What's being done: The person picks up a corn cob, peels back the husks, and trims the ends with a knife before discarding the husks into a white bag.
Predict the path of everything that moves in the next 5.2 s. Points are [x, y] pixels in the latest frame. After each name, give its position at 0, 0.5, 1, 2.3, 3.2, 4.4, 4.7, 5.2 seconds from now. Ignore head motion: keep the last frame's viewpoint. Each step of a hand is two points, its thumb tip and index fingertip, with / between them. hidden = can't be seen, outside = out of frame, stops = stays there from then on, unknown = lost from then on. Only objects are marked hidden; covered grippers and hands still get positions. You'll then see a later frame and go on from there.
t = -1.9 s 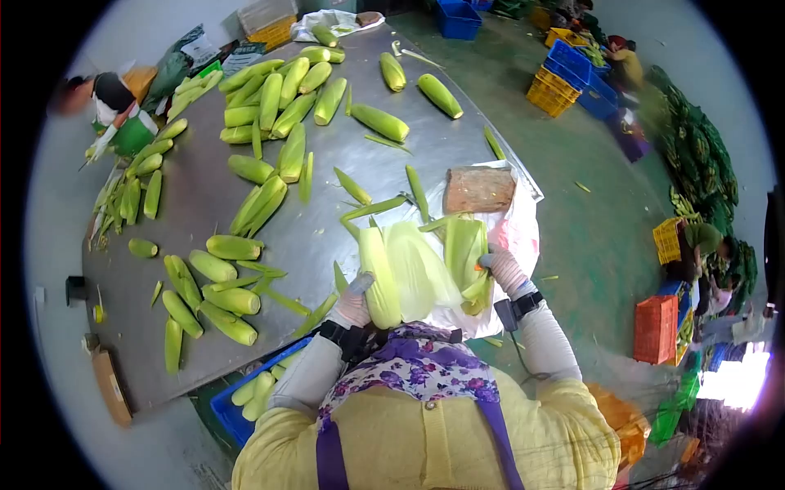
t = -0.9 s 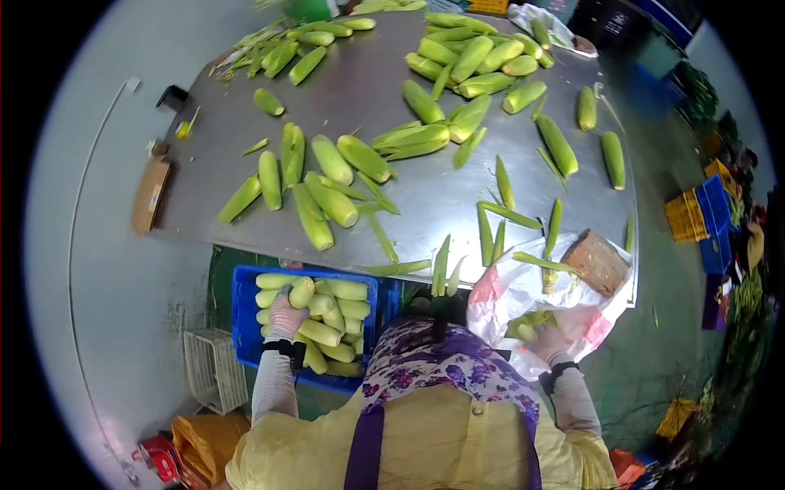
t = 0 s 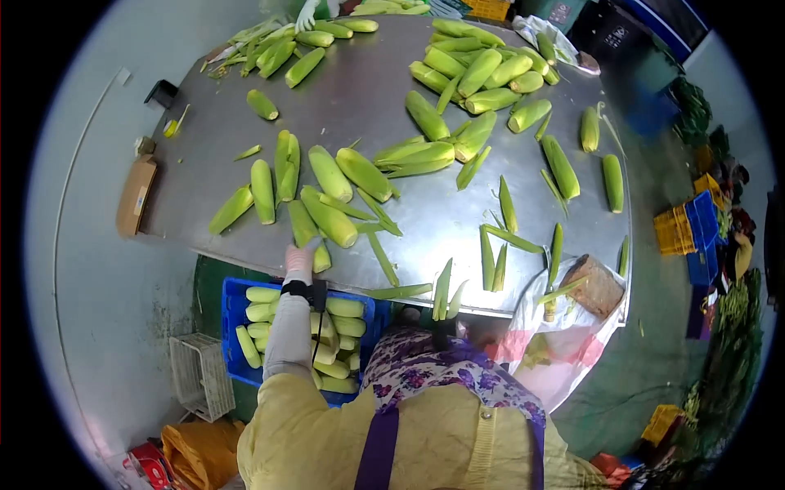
corn cob: [308, 235] [405, 245] [526, 321] [531, 322] [515, 235] [540, 344] [559, 324] [510, 246]
bunch of corn husks: hidden hidden hidden hidden hidden hidden [578, 346] [581, 371]
left hand: [320, 237]/[302, 240] [388, 243]/[410, 235] [497, 358]/[523, 300] [516, 294]/[530, 310] [514, 209]/[528, 219] [532, 351]/[546, 327] [548, 345]/[560, 317] [502, 224]/[497, 216]
right hand: [512, 374]/[515, 375] [531, 323]/[535, 309] [551, 328]/[564, 306] [548, 336]/[547, 332] [578, 380]/[577, 371] [568, 344]/[569, 331] [581, 330]/[574, 322] [612, 366]/[606, 363]

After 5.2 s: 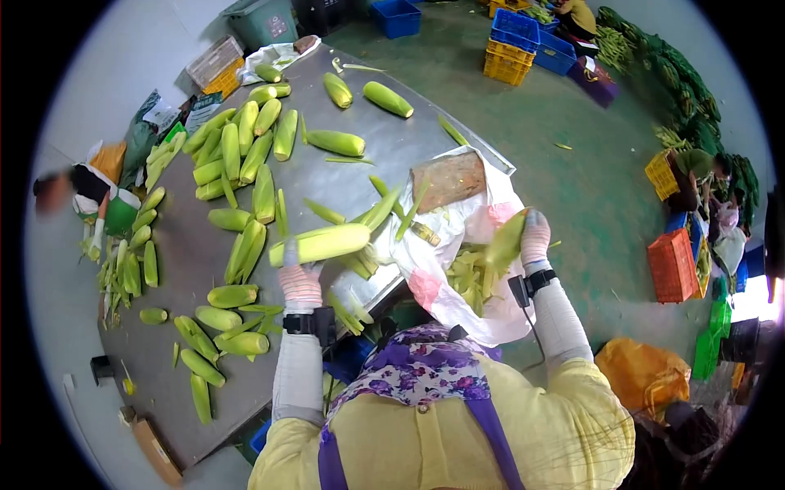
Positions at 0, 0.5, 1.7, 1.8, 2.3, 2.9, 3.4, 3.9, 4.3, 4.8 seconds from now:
corn cob: [320, 245] [390, 262] [353, 283] [335, 302] [271, 430] hidden hidden hidden hidden hidden
corn cob: [244, 343] [244, 343] [244, 343] [244, 343] [244, 343] [244, 343] [258, 341] [332, 288] [374, 272] [367, 275]
bunch of corn husks: [504, 245] [488, 258] hidden hidden hidden hidden hidden hidden hidden hidden
bunch of corn husks: hidden hidden [423, 300] [445, 304] [469, 281] [471, 271] hidden hidden hidden hidden
left hand: [293, 243]/[296, 237] [409, 270]/[399, 248] [334, 279]/[332, 268] [331, 301]/[318, 289] [280, 419]/[268, 419] [266, 391]/[261, 392] [244, 344]/[249, 333] [320, 283]/[339, 268] [356, 258]/[375, 250] [350, 286]/[373, 272]
right hand: [527, 210]/[521, 213] [412, 265]/[405, 246] [402, 286]/[408, 290] [415, 288]/[423, 285] [462, 270]/[466, 265] [479, 274]/[481, 269] [406, 256]/[402, 249] [346, 314]/[336, 298] [377, 255]/[380, 251] [469, 231]/[476, 222]

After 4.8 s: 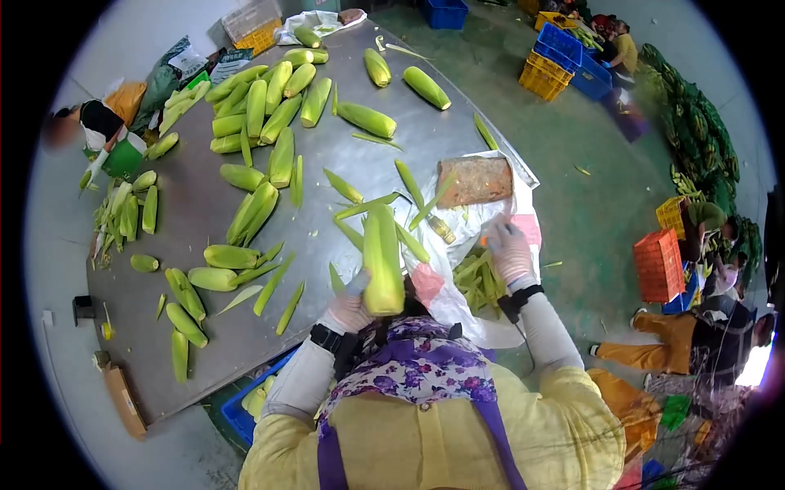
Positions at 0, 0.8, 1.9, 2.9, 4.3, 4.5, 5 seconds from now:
corn cob: [381, 261] [404, 250] [338, 251] [397, 277] [339, 238] [351, 252] [383, 282]
bunch of corn husks: hidden hidden hidden hidden [490, 243] [489, 272] hidden
left hand: [365, 270]/[388, 259] [423, 289]/[397, 242] [323, 241]/[345, 235] [410, 300]/[406, 264] [333, 245]/[327, 231] [342, 257]/[337, 232] [388, 297]/[386, 261]
right hand: [488, 236]/[495, 229] [417, 270]/[421, 264] [509, 220]/[505, 218] [419, 283]/[415, 266] [516, 233]/[509, 224] [494, 245]/[498, 237] [433, 224]/[440, 217]

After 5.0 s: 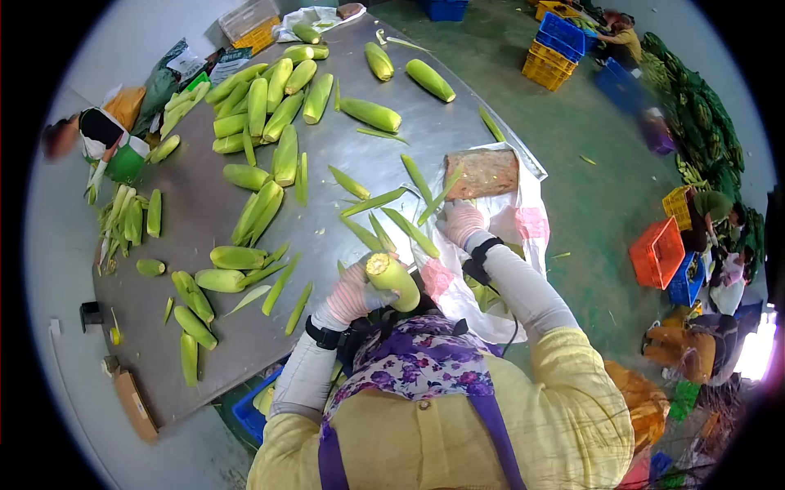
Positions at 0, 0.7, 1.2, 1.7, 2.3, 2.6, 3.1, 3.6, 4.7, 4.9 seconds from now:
corn cob: [392, 281] [448, 284] [473, 300] [477, 304] [474, 310] [473, 311] [478, 300] [477, 293] [479, 293] [471, 296]
small knife: [440, 217] [489, 239] [507, 277] [500, 281] [495, 285] [495, 288] [524, 307] [493, 282] [494, 281] [487, 285]
white and pink sack: [491, 255] [491, 255] [491, 255] [491, 255] [491, 255] [491, 255] [530, 247] stops
left hand: [397, 296]/[395, 259] [453, 269]/[462, 260] [492, 295]/[490, 285] [492, 304]/[492, 291] [492, 310]/[491, 295] [491, 311]/[487, 297] [496, 310]/[499, 289] [490, 299]/[492, 270] [489, 301]/[497, 271] [482, 306]/[491, 282]
right hand: [442, 219]/[448, 212] [502, 269]/[506, 257] [510, 286]/[518, 281] [510, 291]/[512, 290] [504, 296]/[506, 293] [504, 298]/[504, 294] [530, 309]/[533, 309] [511, 287]/[513, 281] [510, 284]/[514, 279] [503, 285]/[506, 281]

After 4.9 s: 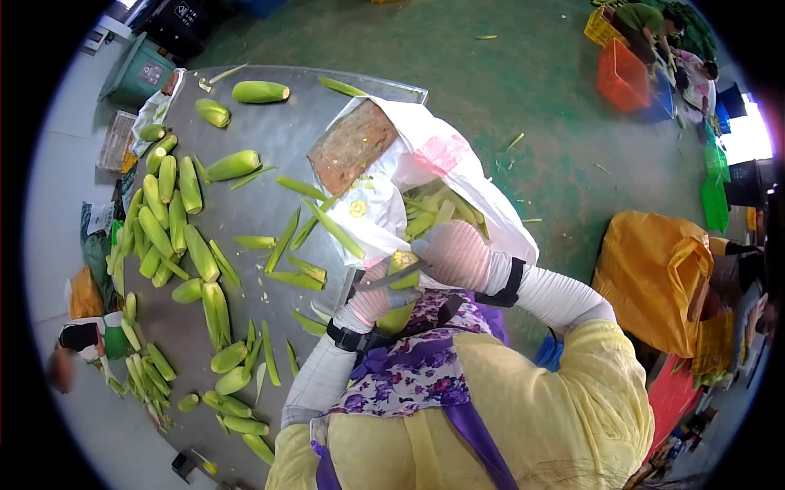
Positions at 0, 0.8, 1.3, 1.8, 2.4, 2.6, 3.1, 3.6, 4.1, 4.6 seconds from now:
corn cob: [400, 290] [405, 297] [382, 292] [387, 301] [393, 299] stops
small knife: [405, 273] [440, 260] [437, 213] [394, 279] [403, 276] [409, 271] [412, 264] [392, 274] stops
left hand: [418, 293]/[413, 261] [425, 301]/[419, 276] [403, 289]/[387, 257] [408, 300]/[400, 269] [415, 301]/[407, 272] [414, 298]/[408, 272] [411, 290]/[396, 268] [405, 287]/[389, 264] [413, 284]/[407, 266] [415, 290]/[404, 265]
right hand: [425, 260]/[427, 252] [453, 249]/[455, 247] [452, 243]/[451, 228] [416, 286]/[422, 269] [421, 285]/[428, 271] [425, 278]/[430, 267] [428, 268]/[437, 257] [411, 283]/[420, 266] stops

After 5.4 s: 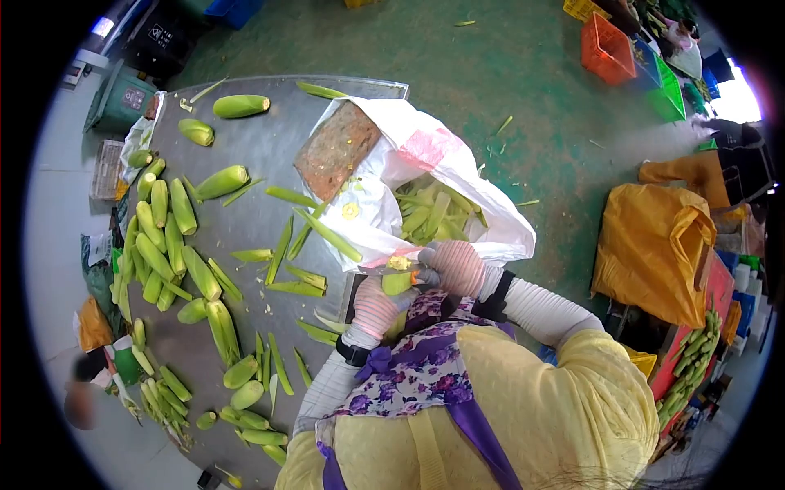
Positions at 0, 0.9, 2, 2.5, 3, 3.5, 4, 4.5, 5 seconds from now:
corn cob: [395, 295] [386, 296] [372, 304] [364, 426] hidden hidden hidden hidden hidden
small knife: [406, 269] [403, 262] [384, 282] [338, 311] [354, 311] [443, 259] [452, 246] [371, 238] [343, 276]
white and pink sack: [423, 194] [423, 194] [423, 194] [423, 194] [423, 194] [423, 194] [425, 193] [396, 206] [396, 206]
left hand: [416, 292]/[402, 268] [409, 309]/[394, 276] [395, 310]/[370, 280] [371, 422]/[360, 430] [339, 330]/[303, 327] [430, 246]/[383, 208] [402, 206]/[385, 195] [257, 334]/[255, 335] [246, 376]/[229, 370]
right hand: [422, 273]/[433, 262] [434, 269]/[439, 258] [406, 287]/[407, 268] [359, 308]/[357, 292] [373, 306]/[371, 294] [453, 258]/[458, 249] [476, 256]/[486, 248] [391, 257]/[396, 251] [349, 297]/[343, 278]

